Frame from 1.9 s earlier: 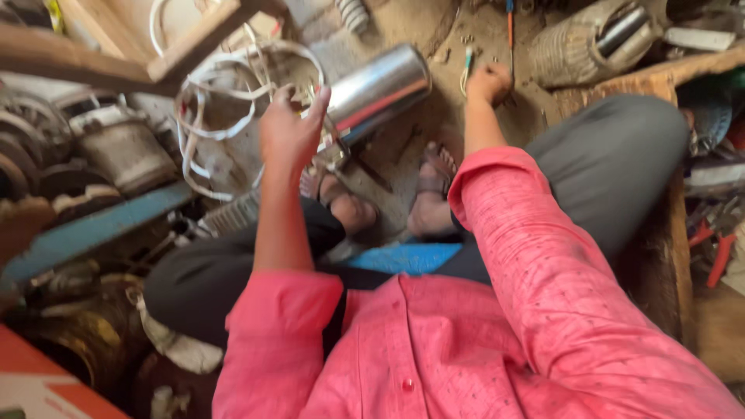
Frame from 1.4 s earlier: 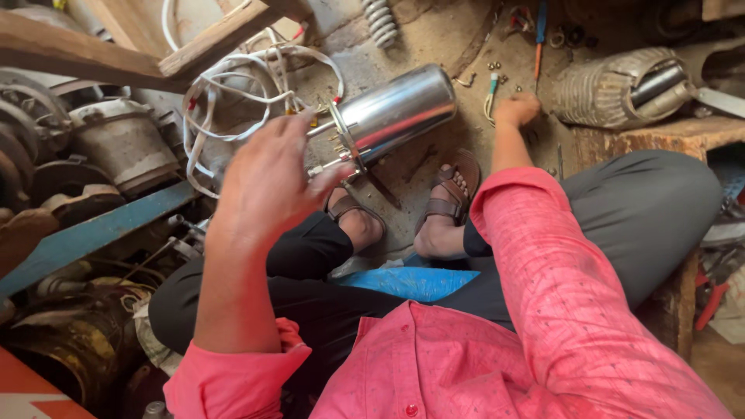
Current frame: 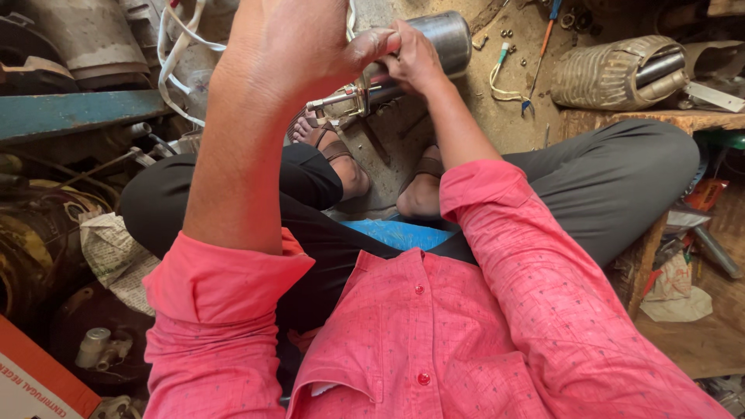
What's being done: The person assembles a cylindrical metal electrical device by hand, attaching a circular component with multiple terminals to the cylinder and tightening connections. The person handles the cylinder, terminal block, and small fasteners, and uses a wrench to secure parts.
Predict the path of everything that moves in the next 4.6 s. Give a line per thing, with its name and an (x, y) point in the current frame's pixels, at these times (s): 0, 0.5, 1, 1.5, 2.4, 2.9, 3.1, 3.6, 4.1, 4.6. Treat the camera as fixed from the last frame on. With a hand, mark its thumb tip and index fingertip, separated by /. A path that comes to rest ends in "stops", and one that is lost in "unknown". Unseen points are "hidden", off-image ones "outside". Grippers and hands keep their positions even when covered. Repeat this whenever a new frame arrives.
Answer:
steel cylinder with terminal plate: (419, 52) (419, 51) (403, 58) (392, 57) (392, 57) (392, 57) (403, 56) (415, 51) stops
left hand: (386, 39)/(336, 7) (391, 45)/(336, 15) (306, 60)/outside (282, 100)/outside (296, 106)/outside (285, 54)/outside (297, 54)/(267, 29) (364, 81)/(327, 80) (360, 75)/(343, 76) (347, 65)/(332, 69)
right hand: (367, 51)/(381, 18) (375, 43)/(375, 25) (374, 33)/(374, 29) (319, 12)/(306, 3) (303, 18)/outside (382, 23)/(378, 16) (373, 53)/(367, 43) (354, 55)/(349, 41) (351, 57)/(349, 47) (348, 51)/(352, 45)

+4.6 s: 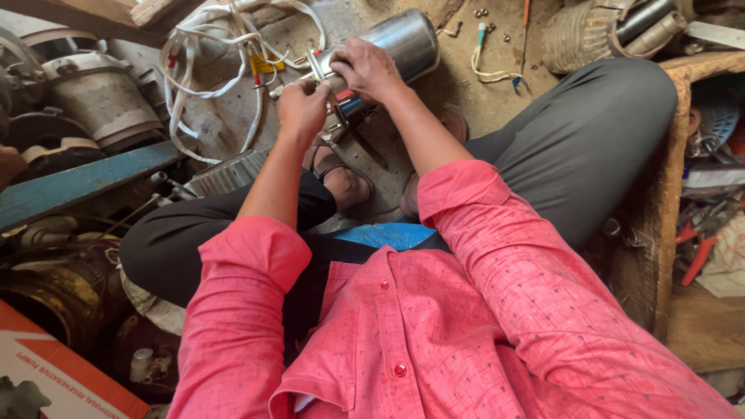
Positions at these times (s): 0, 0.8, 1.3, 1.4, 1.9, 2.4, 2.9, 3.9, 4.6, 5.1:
left hand: (331, 80)/(321, 86) (327, 82)/(315, 87) (326, 84)/(317, 86) (325, 85)/(317, 84) (327, 92)/(316, 96) (332, 83)/(320, 86) (334, 59)/(320, 72) (340, 58)/(330, 72) stops
right hand: (329, 67)/(333, 60) (328, 58)/(325, 50) (325, 38)/(324, 29) outside (511, 30)/(540, 25) (474, 9)/(475, 10) (358, 74)/(361, 76) (346, 66)/(352, 76) stops

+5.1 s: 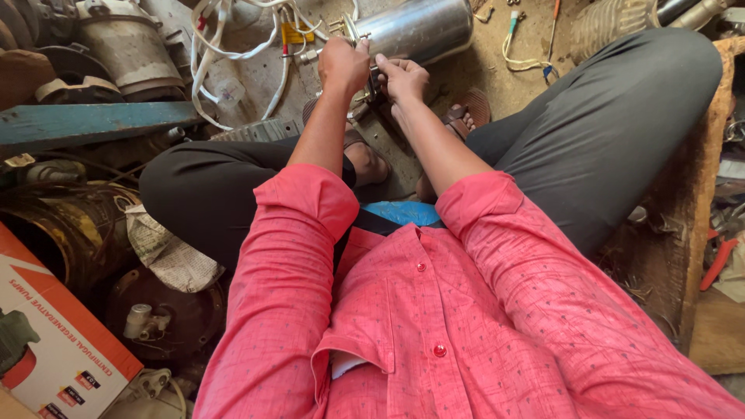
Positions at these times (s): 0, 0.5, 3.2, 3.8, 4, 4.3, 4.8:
right hand: (372, 42)/(382, 53) (374, 50)/(380, 57) (421, 45)/(400, 57) (418, 45)/(404, 54) (420, 45)/(404, 53) (413, 46)/(399, 54) (370, 40)/(369, 18)

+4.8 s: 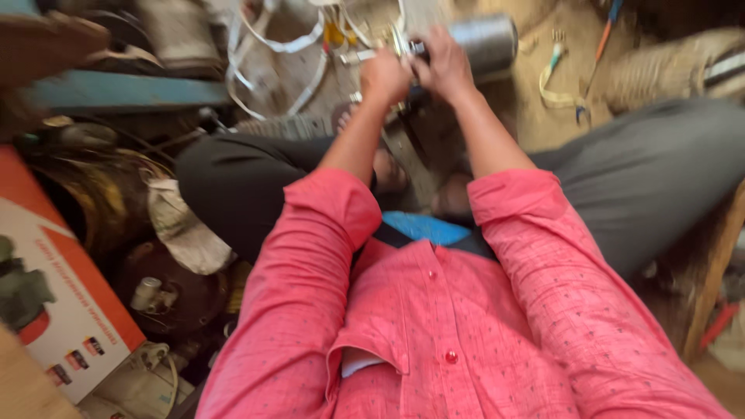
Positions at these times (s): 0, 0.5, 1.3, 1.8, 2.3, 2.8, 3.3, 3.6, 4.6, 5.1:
steel cylinder with terminal plate: (456, 51) (457, 54) (458, 58) (457, 58) (459, 59) (450, 61) (451, 59) (453, 58) (449, 58) (430, 52)
left hand: (415, 51)/(396, 61) (418, 56)/(399, 65) (416, 58)/(401, 71) (414, 61)/(399, 72) (413, 63)/(397, 74) (403, 69)/(389, 78) (410, 61)/(391, 70) (408, 64)/(392, 77) (399, 69)/(388, 80) (362, 60)/(356, 68)
right hand: (410, 50)/(413, 29) (406, 58)/(408, 29) (410, 57)/(412, 35) (410, 61)/(410, 40) (408, 63)/(409, 42) (399, 70)/(399, 43) (401, 66)/(400, 35) (401, 64)/(402, 43) (396, 59)/(397, 44) (368, 44)/(372, 12)

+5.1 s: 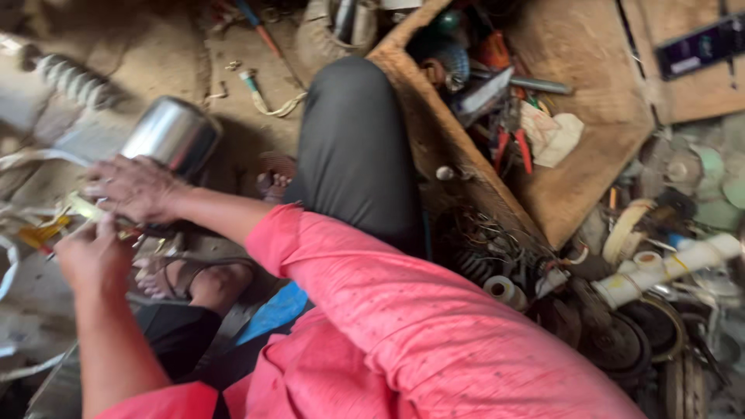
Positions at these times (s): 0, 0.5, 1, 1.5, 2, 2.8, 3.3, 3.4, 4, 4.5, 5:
steel cylinder with terminal plate: (161, 157) (153, 156) (143, 158) (163, 153) (172, 149) (169, 148) (164, 151) (168, 152) (181, 156) (187, 156) (132, 135)
left hand: (111, 214)/(116, 222) (100, 214)/(110, 219) (84, 217)/(96, 220) (122, 208)/(129, 233) (130, 205)/(136, 216) (130, 194)/(140, 209) (63, 185)/(107, 205) (70, 196)/(93, 199) (142, 199)/(146, 200) (153, 205)/(157, 206) (197, 186)/(176, 179)
right hand: (83, 216)/(54, 191) (63, 214)/(38, 187) (58, 219)/(30, 187) (114, 211)/(96, 195) (120, 202)/(107, 189) (164, 203)/(145, 197) (165, 216)/(177, 193) (181, 249)/(199, 226) (236, 214)/(246, 199) (241, 193)/(260, 168) (201, 92)/(198, 85)

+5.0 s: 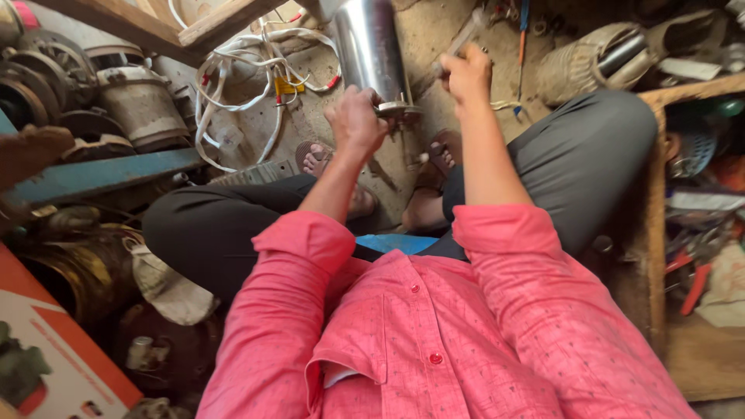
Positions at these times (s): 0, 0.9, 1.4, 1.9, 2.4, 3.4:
steel cylinder with terminal plate: (372, 58) (375, 66) (367, 60) (378, 76) (378, 76) (379, 84)
small metal spanner: (462, 40) (444, 55) (389, 79) (352, 83) (376, 103) (362, 98)
rusty T-handle socket wrench: (380, 172) (380, 172) (380, 172) hidden hidden (433, 133)
left hand: (386, 119)/(377, 105) (420, 106)/(406, 96) (392, 84)/(392, 73) (367, 68)/(369, 69) (388, 94)/(391, 94) (382, 79)/(391, 76)
right hand: (442, 54)/(444, 49) (441, 53)/(444, 49) (380, 93)/(383, 81) (375, 165)/(371, 158) (338, 142)/(328, 139) (448, 152)/(453, 122)

